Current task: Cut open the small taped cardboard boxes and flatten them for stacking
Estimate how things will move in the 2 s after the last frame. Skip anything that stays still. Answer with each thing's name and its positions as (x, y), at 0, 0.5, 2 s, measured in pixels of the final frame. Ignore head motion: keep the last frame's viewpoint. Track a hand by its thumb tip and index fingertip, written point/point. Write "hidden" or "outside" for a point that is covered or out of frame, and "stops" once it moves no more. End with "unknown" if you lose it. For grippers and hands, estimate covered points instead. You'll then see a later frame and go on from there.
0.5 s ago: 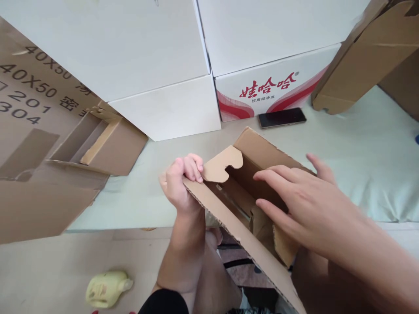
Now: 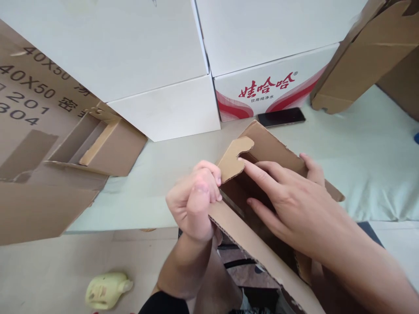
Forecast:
small brown cardboard box with notched flaps: (268, 209) (269, 208) (227, 185)
left hand: (202, 177)/(213, 212) (234, 179)/(220, 208) (116, 165)/(148, 186)
right hand: (257, 191)/(237, 165) (250, 189)/(223, 167) unknown

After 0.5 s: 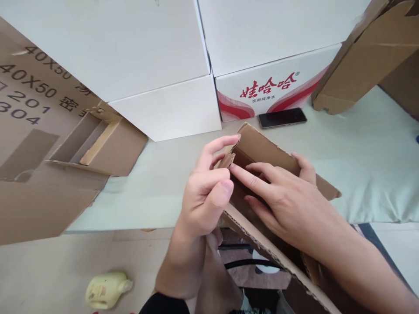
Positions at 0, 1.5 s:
small brown cardboard box with notched flaps: (272, 209) (229, 186)
left hand: (237, 179)/(222, 209) (118, 165)/(150, 186)

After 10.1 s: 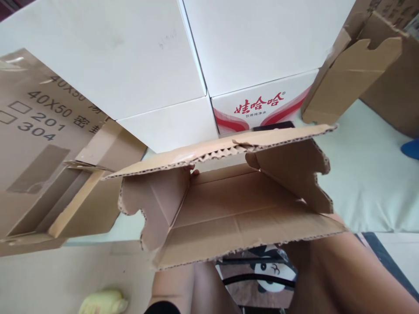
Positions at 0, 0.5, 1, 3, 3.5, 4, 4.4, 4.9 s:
small brown cardboard box with notched flaps: hidden (223, 199) (221, 154) outside (371, 64) (349, 64) (364, 59) (374, 67)

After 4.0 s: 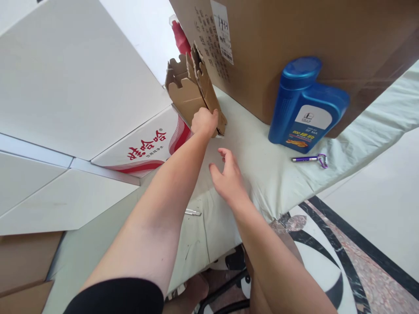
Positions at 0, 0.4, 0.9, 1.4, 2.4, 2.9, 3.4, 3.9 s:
small brown cardboard box with notched flaps: (209, 92) (213, 87) (223, 90) (223, 90) hidden hidden hidden hidden
small brown cardboard box with open lid: (24, 300) (24, 300) (24, 300) (24, 300) (24, 300) outside (10, 293) (140, 189)
left hand: (215, 111)/(210, 118) (217, 109)/(214, 116) (173, 223)/(174, 229) (156, 250)/(160, 248) (50, 304)/(51, 303) (57, 292)/(61, 296) (73, 270)/(82, 265) (67, 290)/(64, 313)
right hand: (212, 164)/(216, 151) (210, 164)/(215, 153) (205, 170)/(206, 164) (172, 202)/(174, 196) outside outside outside (95, 249)/(66, 227)

